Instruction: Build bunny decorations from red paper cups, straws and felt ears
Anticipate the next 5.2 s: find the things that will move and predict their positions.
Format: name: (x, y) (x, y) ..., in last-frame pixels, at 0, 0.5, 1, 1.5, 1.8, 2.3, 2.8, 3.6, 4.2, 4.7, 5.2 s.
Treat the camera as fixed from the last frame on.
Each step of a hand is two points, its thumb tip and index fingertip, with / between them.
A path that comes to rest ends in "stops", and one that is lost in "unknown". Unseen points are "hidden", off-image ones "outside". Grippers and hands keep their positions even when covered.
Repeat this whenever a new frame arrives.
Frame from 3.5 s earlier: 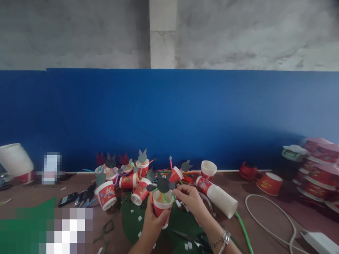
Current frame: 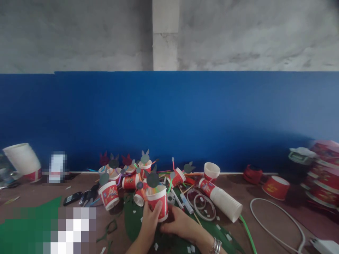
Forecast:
red paper cup with dark felt bunny and straws: (158, 203) (164, 200) (165, 203) (161, 202) (163, 204) (165, 206) (166, 206) (166, 207) (164, 205) (164, 204) (163, 200)
left hand: (160, 200)/(156, 194) (152, 194)/(151, 190) (158, 197)/(156, 189) (161, 198)/(157, 191) (163, 199)/(159, 192) (166, 202)/(164, 194) (167, 202)/(165, 194) (166, 203)/(164, 194) (165, 200)/(161, 191) stops
right hand: (163, 231)/(157, 217) (164, 218)/(163, 198) (164, 222)/(162, 206) (173, 194)/(174, 193) (173, 194)/(175, 197) (174, 197)/(178, 200) (177, 197)/(179, 200) (175, 198)/(175, 195) (175, 193)/(175, 201) (176, 196)/(173, 200) (165, 210)/(172, 184)

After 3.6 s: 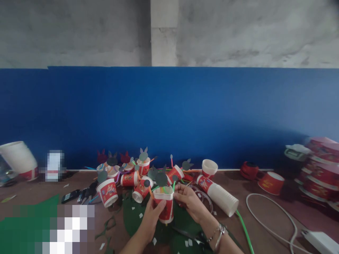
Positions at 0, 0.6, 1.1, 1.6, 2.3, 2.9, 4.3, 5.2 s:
red paper cup with dark felt bunny and straws: (164, 203) (162, 201) (162, 200) (162, 196) (158, 173) (156, 174) stops
left hand: (164, 199)/(163, 190) (163, 197)/(160, 188) (161, 197)/(160, 187) (162, 196)/(159, 186) (156, 194)/(155, 187) (156, 194)/(155, 187) (170, 210)/(173, 208) (167, 208)/(171, 207)
right hand: (173, 194)/(174, 191) (173, 190)/(174, 197) (174, 192)/(171, 196) (163, 206)/(170, 181) (158, 178)/(165, 167) (158, 179)/(166, 166) (202, 172)/(198, 173) (211, 171)/(210, 172)

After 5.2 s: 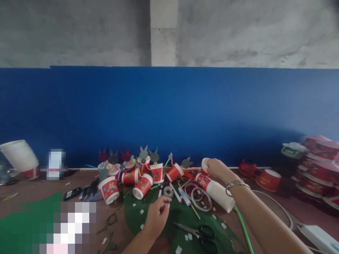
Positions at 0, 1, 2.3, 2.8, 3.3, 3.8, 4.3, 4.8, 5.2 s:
plain red paper cup: (206, 167) (167, 195) (150, 197) (158, 200) (160, 206) (159, 205) (158, 195) stops
black-handled scissors: (198, 234) (198, 234) (198, 234) (192, 227) (176, 210) (173, 222) (176, 225) (174, 225) (173, 227)
left hand: (168, 205)/(171, 203) (172, 203)/(162, 186) (156, 197)/(149, 189) (164, 203)/(155, 190) (163, 211)/(153, 191) (160, 205)/(161, 208) (156, 198)/(158, 197) (156, 200)/(160, 199) (156, 199)/(158, 201)
right hand: (210, 169)/(209, 170) (172, 195)/(169, 197) (199, 216)/(191, 210) (194, 220)/(186, 213) (174, 209)/(172, 196) (174, 217)/(168, 197) (176, 217)/(167, 201) (178, 218)/(167, 204) (172, 221)/(164, 206)

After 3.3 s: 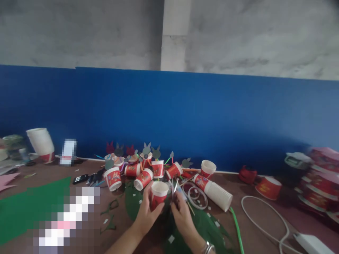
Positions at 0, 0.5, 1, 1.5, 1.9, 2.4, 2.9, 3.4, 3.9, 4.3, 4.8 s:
plain red paper cup: (159, 195) (159, 193) (159, 185) (158, 188) stops
black-handled scissors: (173, 201) (169, 210) (172, 212) (170, 213) (169, 214) (169, 213) (169, 211) (169, 213) (169, 213) (175, 210) (177, 202)
left hand: (161, 202)/(154, 183) (159, 196)/(159, 199) (155, 190)/(158, 189) (156, 191)/(159, 192) (156, 191)/(157, 193) (156, 192)/(157, 193) (156, 191)/(158, 193) (156, 192)/(157, 193) (156, 192)/(157, 193) (156, 192)/(158, 194) (153, 186)/(149, 175)
right hand: (172, 203)/(170, 190) (171, 209)/(167, 191) (173, 209)/(165, 194) (175, 210)/(165, 197) (169, 212)/(162, 199) (170, 216)/(163, 199) (169, 216)/(162, 199) (169, 216)/(162, 198) (170, 217)/(163, 198) (166, 202)/(162, 200) (175, 197)/(172, 199)

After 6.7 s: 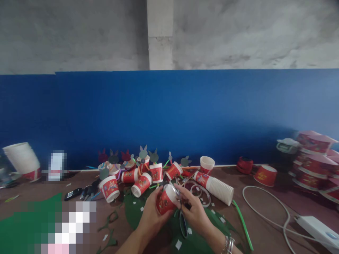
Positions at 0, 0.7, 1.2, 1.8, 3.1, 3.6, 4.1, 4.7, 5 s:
plain red paper cup: (167, 200) (169, 198) (167, 198) (159, 197) (158, 192) stops
black-handled scissors: (182, 208) (179, 210) (178, 206) (177, 210) (175, 218) (176, 207) (175, 210) (175, 217) (179, 214)
left hand: (171, 210)/(162, 187) (169, 209)/(170, 205) (165, 208)/(165, 207) (162, 201)/(161, 203) (156, 195)/(157, 195) stops
right hand: (177, 201)/(173, 185) (177, 207)/(171, 189) (177, 204)/(173, 185) (172, 205)/(166, 190) (173, 218)/(166, 200) (168, 209)/(162, 207) (170, 211)/(164, 205) (172, 218)/(165, 203) (172, 206)/(163, 209)

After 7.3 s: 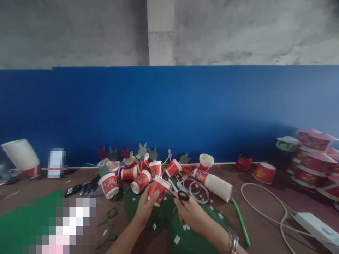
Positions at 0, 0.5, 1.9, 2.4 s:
black-handled scissors: (179, 197) (177, 206) (175, 228) (175, 228)
left hand: (158, 190)/(157, 183) (157, 188)/(152, 184) (150, 187)/(149, 181) (149, 185)/(157, 188)
right hand: (175, 199)/(169, 193) (182, 203)/(169, 188) (192, 201)/(190, 203) unknown

